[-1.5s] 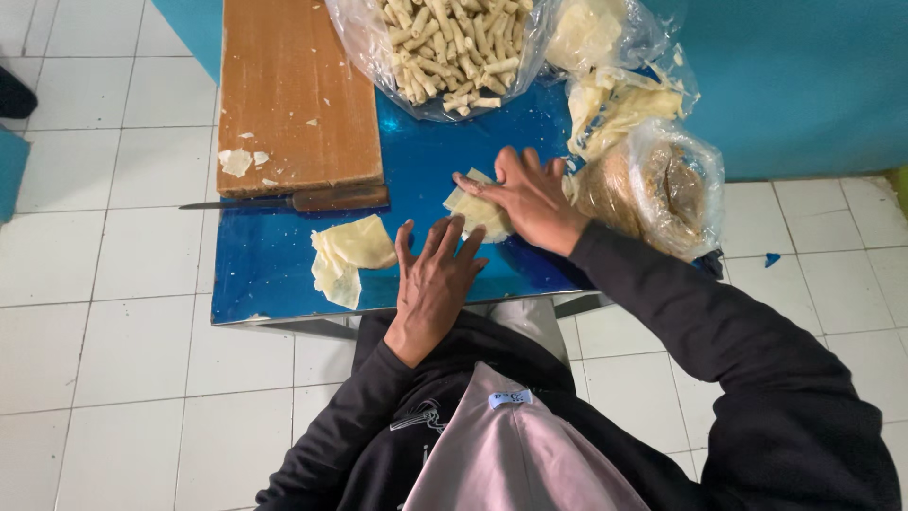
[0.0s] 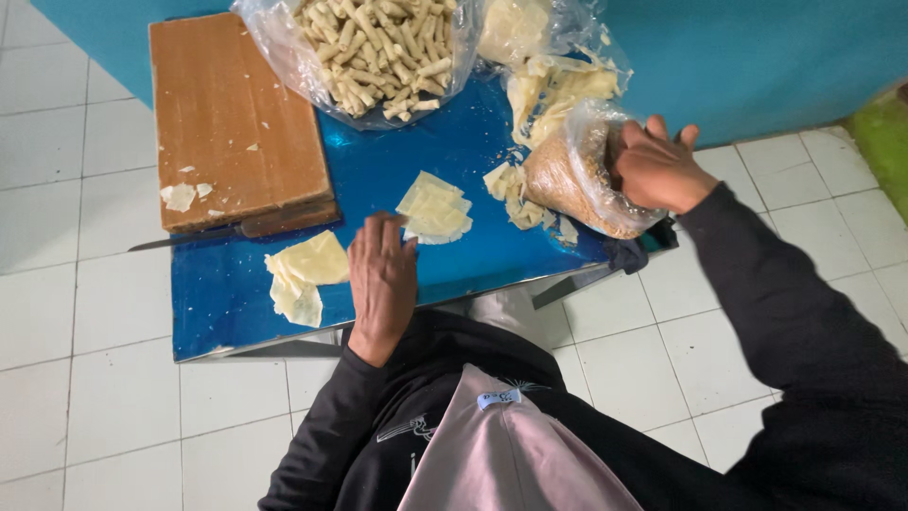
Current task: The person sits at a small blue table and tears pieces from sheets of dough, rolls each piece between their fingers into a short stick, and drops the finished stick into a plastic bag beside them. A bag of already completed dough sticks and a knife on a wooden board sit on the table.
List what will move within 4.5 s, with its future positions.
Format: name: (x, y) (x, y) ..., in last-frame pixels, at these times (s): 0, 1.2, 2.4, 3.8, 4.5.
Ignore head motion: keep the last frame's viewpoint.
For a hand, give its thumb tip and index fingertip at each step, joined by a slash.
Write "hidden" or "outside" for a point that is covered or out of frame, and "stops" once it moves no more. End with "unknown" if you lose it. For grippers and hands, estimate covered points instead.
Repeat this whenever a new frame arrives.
thin dough wrapper: (436, 212) (445, 223) (440, 208) (427, 217) (423, 230)
left hand: (415, 243)/(405, 218) (432, 236)/(423, 233) (437, 243)/(431, 215) (431, 245)/(422, 225) (423, 240)/(420, 227)
right hand: (642, 186)/(636, 189) (471, 223)/(444, 226) (474, 219)/(472, 213) (443, 214)/(448, 213) (436, 231)/(435, 224)

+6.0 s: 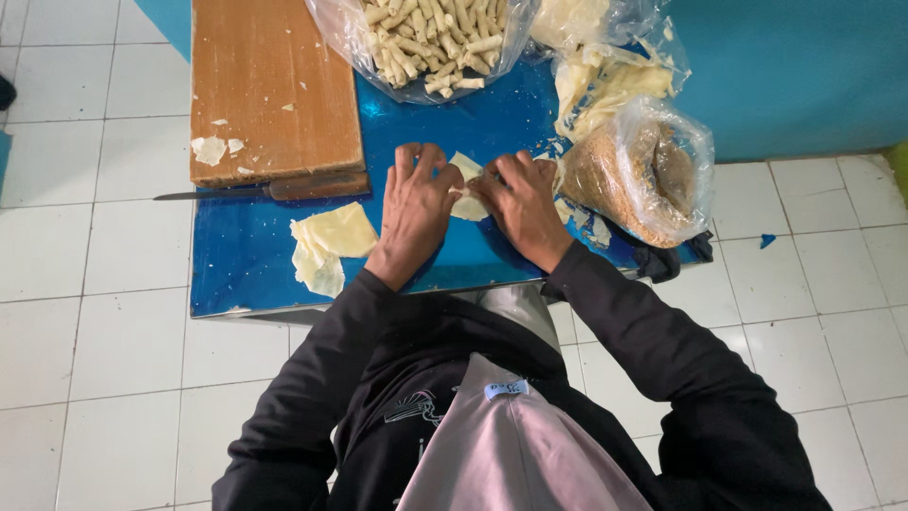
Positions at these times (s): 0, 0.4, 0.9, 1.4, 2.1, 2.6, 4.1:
thin dough wrapper: (465, 189) (462, 173) (470, 167) hidden hidden hidden hidden
left hand: (457, 199)/(457, 185) (446, 207)/(428, 190) (437, 204)/(421, 194) (422, 191)/(420, 191) (432, 198)/(424, 185) (443, 197)/(433, 180) (449, 218)/(455, 204)
right hand: (475, 196)/(474, 183) (484, 188)/(467, 171) (480, 170)/(472, 161) outside (638, 202)/(635, 195) (521, 176)/(522, 170) (481, 216)/(474, 203)

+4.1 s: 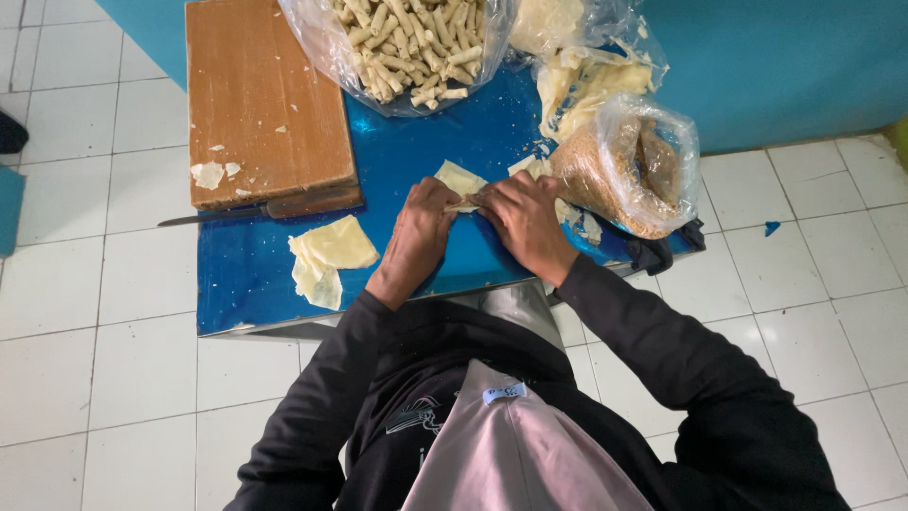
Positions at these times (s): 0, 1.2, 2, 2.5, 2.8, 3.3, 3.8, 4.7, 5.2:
thin dough wrapper: (461, 194) (455, 199) (456, 194) (458, 185) (452, 176) (461, 173) hidden hidden hidden
left hand: (450, 214)/(455, 200) (453, 204)/(450, 189) (453, 197)/(448, 189) (448, 195)/(446, 184) (434, 205)/(420, 191) (435, 202)/(424, 193) (439, 189)/(434, 186) (440, 195)/(428, 174) (439, 196)/(428, 175)
right hand: (482, 211)/(474, 198) (465, 201)/(467, 195) (460, 199)/(460, 188) (486, 197)/(472, 181) (477, 185)/(455, 169) (466, 178)/(460, 168) outside (646, 189)/(643, 174) (636, 180)/(638, 163)

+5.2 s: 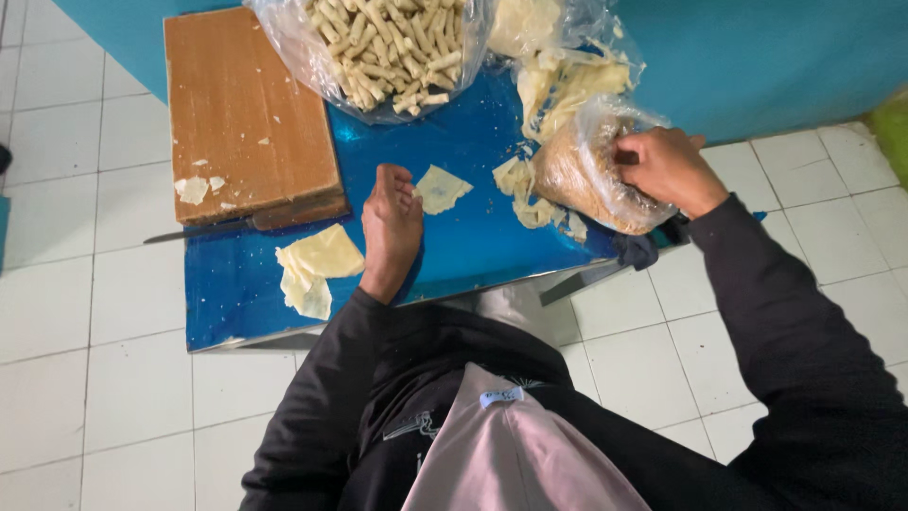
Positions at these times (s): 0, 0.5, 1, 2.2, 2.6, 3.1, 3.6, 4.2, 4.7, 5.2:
left hand: (419, 197)/(406, 176) (416, 198)/(404, 177) (430, 188)/(414, 171) (434, 201)/(435, 178) (433, 203)/(437, 182) (431, 187)/(437, 182) (429, 178)/(427, 170) (430, 183)/(426, 181) (427, 190)/(429, 177) (428, 186)/(426, 172)
right hand: (613, 175)/(614, 158) (629, 151)/(630, 146) (438, 194)/(436, 188) (468, 182)/(459, 173) (464, 188)/(446, 174) (449, 200)/(451, 181) (443, 187)/(442, 180) (441, 192)/(445, 181) (440, 188)/(446, 172) (444, 179)/(447, 169)

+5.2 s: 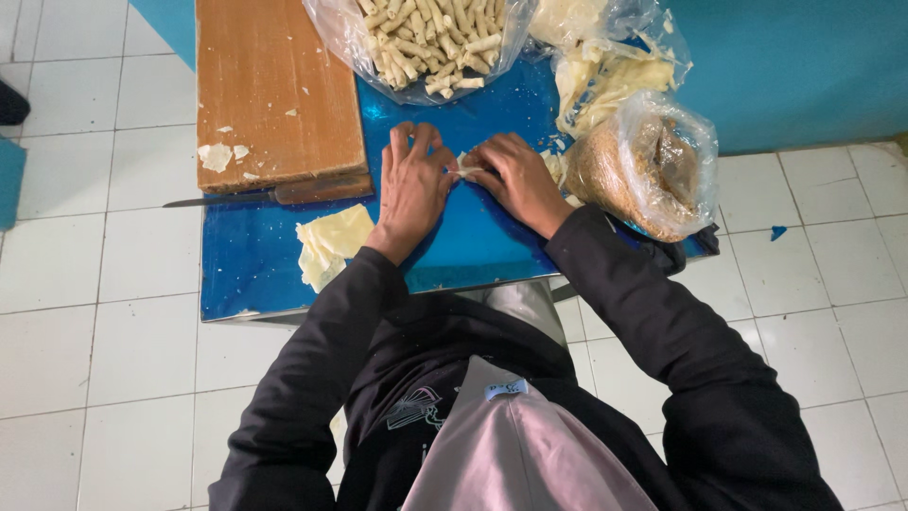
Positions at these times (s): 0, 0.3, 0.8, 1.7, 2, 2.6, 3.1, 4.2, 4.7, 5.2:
stack of dough sheets: (332, 241) (332, 241) (332, 241) (332, 241) (332, 241) (338, 235) (319, 242) (346, 216) (356, 216) (390, 208)
thin dough wrapper: (465, 168) (461, 168) (461, 159) (460, 140) (448, 156) hidden hidden hidden hidden hidden
thin dough wrapper: hidden hidden hidden hidden hidden hidden hidden (394, 180) (486, 157) (523, 209)
left hand: (454, 180)/(454, 166) (451, 176)/(456, 160) (451, 170)/(456, 154) (308, 232)/(286, 207) (319, 255)/(288, 236) (327, 250)/(308, 237) (316, 243)/(294, 220) (348, 211)/(328, 182) (355, 207)/(345, 182) (401, 206)/(389, 176)
right hand: (471, 175)/(475, 164) (472, 170)/(476, 159) (480, 160)/(476, 147) (472, 141)/(468, 135) (461, 155)/(454, 152) outside (336, 239)/(342, 222) (426, 177)/(420, 170) (518, 142)/(510, 133) (413, 213)/(419, 205)

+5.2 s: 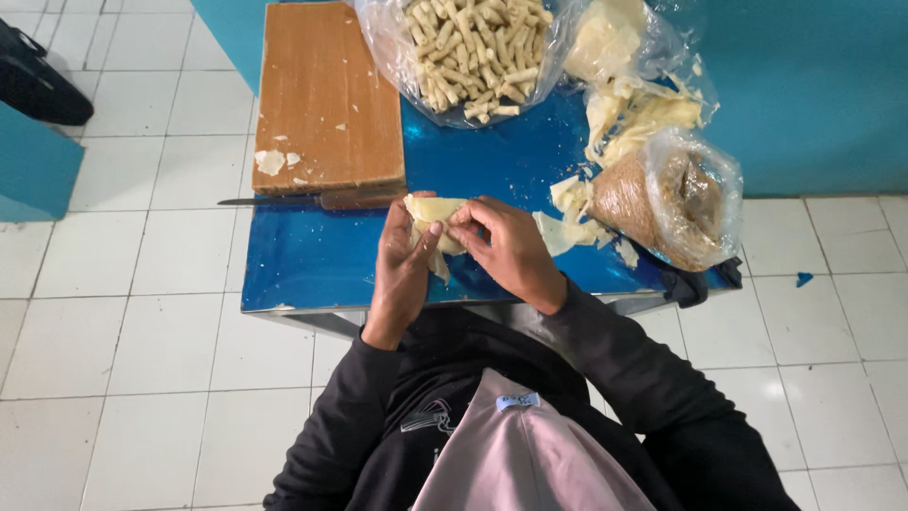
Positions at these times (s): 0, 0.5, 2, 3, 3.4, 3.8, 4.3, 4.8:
stack of dough sheets: (433, 223) (367, 239) (352, 245) stops
thin dough wrapper: hidden (458, 217) (412, 221) (462, 234) (476, 236) (473, 226) (485, 227) (485, 227)
thin dough wrapper: hidden hidden (483, 169) (474, 193) stops
left hand: (441, 222)/(431, 194) (364, 233)/(348, 205) (380, 231)/(382, 227) (456, 237)/(429, 209) (463, 246)/(441, 206) (464, 240)/(443, 199) (462, 239)/(440, 196) (464, 238)/(441, 191)
right hand: (450, 230)/(456, 223) (479, 202)/(478, 202) (502, 189)/(504, 193) (484, 234)/(491, 231) (487, 229)/(493, 222) (487, 221)/(492, 205) (665, 129)/(634, 122) (667, 128)/(670, 133)

